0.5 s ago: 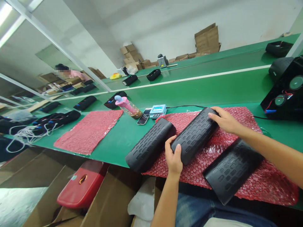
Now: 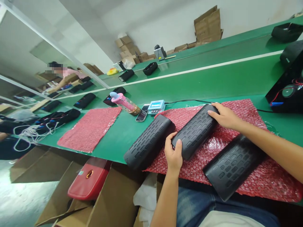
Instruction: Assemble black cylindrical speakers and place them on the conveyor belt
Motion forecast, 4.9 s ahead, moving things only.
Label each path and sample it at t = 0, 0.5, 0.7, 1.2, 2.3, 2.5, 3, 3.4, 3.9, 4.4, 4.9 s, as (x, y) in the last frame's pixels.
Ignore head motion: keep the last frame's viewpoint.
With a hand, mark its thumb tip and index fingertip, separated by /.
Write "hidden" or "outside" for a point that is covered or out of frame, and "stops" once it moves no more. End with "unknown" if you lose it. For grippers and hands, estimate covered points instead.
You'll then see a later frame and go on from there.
black patterned speaker cover: (195, 132) (195, 131) (195, 130) (197, 131) (188, 127) (186, 126) (187, 125) (189, 140) (180, 164) (181, 161) (181, 159)
black cylindrical speaker: (150, 142) (150, 142) (150, 142) (150, 142) (153, 138) (150, 139) (147, 135) (151, 141) (161, 148) (163, 147) (164, 146)
left hand: (179, 140)/(176, 134) (179, 140)/(176, 134) (179, 140)/(176, 133) (180, 140)/(177, 133) (149, 142)/(145, 134) (142, 141)/(140, 133) (151, 145)/(137, 127) (156, 145)/(141, 136) (163, 153)/(153, 142) (163, 155)/(154, 138) (162, 155)/(158, 139)
right hand: (208, 111)/(207, 106) (208, 111)/(208, 108) (207, 110)/(209, 109) (201, 108)/(206, 101) (195, 133)/(179, 124) (192, 129)/(182, 121) (196, 133)/(178, 118) (202, 143)/(178, 137) (195, 157)/(169, 150) (194, 156)/(183, 143) (193, 153)/(182, 143)

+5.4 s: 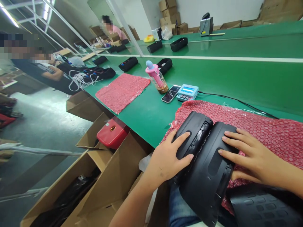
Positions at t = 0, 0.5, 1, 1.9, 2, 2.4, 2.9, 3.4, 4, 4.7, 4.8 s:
left hand: (189, 154)/(188, 133) (189, 155)/(182, 137) (189, 156)/(183, 142) (188, 156)/(185, 143) (188, 156)/(185, 143) (187, 156)/(185, 143) (184, 151)/(184, 149) (178, 153)/(182, 147) stops
right hand: (230, 171)/(219, 152) (232, 176)/(213, 164) (231, 171)/(213, 165) (231, 173)/(213, 165) (231, 173)/(213, 165) (232, 172)/(213, 164) (227, 179)/(211, 169) (227, 178)/(213, 172) (232, 173)/(214, 170) stops

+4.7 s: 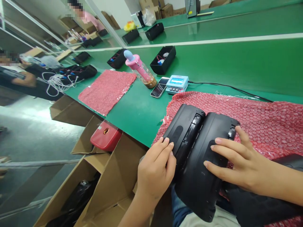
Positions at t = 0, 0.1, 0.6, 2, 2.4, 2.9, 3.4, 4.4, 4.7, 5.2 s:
left hand: (169, 152)/(174, 145) (169, 153)/(174, 145) (169, 151)/(175, 145) (177, 149)/(174, 148) (176, 148)/(173, 148) (176, 149)/(173, 149) (176, 149)/(172, 148) (173, 150)/(175, 145) stops
right hand: (227, 166)/(208, 167) (227, 166)/(209, 167) (228, 166)/(209, 167) (224, 168)/(209, 168) (224, 167)/(208, 166) (224, 167)/(207, 167) (224, 167)/(207, 167) (222, 166)/(207, 166) (221, 168)/(207, 167) (224, 165)/(207, 167)

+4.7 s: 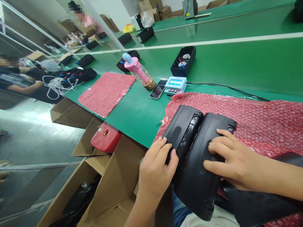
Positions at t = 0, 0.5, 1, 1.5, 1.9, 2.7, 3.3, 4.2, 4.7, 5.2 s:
black patterned speaker cover: (205, 165) (205, 163) (206, 164) (208, 165) (208, 165) (208, 166) (210, 179) hidden outside (271, 47)
black cylindrical speaker: (180, 138) (181, 137) (181, 137) (181, 138) (181, 138) (181, 138) (178, 140) (161, 129) outside (193, 41)
black patterned speaker cover: (263, 201) (263, 201) (263, 201) (263, 201) (263, 201) (263, 201) (263, 201) (263, 201) (263, 201) (270, 192)
left hand: (172, 150)/(172, 146) (171, 150)/(173, 145) (165, 153)/(173, 145) (165, 153)/(173, 146) (165, 152)/(172, 145) (165, 153)/(172, 145) (182, 155)/(161, 125) (159, 140)/(153, 105) (184, 38)/outside (199, 54)/(189, 40)
right hand: (219, 167)/(205, 167) (222, 164)/(205, 167) (221, 165)/(205, 167) (220, 166)/(206, 167) (219, 167)/(205, 167) (220, 167)/(206, 168) (216, 174)/(188, 150) (265, 154)/(282, 121) outside (284, 46)/(272, 41)

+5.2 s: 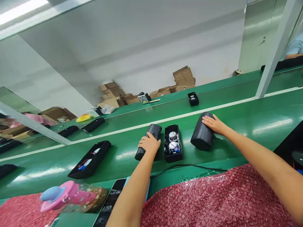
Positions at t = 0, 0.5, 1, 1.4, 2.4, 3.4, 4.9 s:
black patterned speaker cover: (204, 131) (215, 132) outside stops
black cylindrical speaker: (149, 141) (185, 190) stops
black speaker base with drivers: (173, 143) (177, 142) (182, 143) outside outside outside outside
left hand: (159, 140)/(147, 133) (172, 140)/(169, 138) (176, 142)/(175, 137) outside/(166, 223) outside outside outside
right hand: (210, 125)/(202, 122) (231, 132)/(221, 125) outside outside outside outside outside

